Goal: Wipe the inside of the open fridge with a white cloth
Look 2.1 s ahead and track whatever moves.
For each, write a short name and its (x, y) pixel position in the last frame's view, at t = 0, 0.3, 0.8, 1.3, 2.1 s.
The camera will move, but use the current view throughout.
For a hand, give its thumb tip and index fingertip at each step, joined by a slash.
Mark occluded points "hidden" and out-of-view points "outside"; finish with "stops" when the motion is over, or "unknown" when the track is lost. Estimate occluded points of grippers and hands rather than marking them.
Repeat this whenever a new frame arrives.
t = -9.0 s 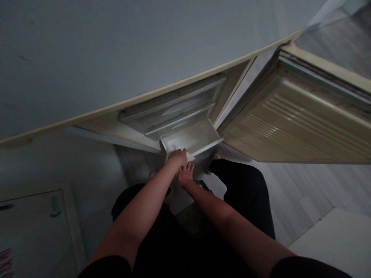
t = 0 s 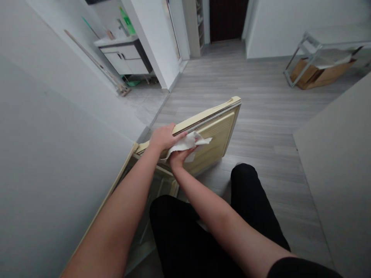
white cloth: hidden (185, 144) (194, 138) (193, 137) (213, 122)
cream fridge door: (200, 143) (199, 144) (198, 143) (196, 141) (191, 141)

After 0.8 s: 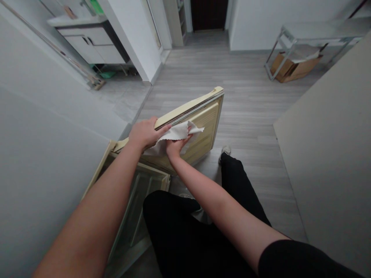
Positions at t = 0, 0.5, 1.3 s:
white cloth: (180, 132) (178, 131) (198, 114)
right hand: (167, 134)/(189, 129) (166, 133)/(187, 128) (200, 113)/(202, 109)

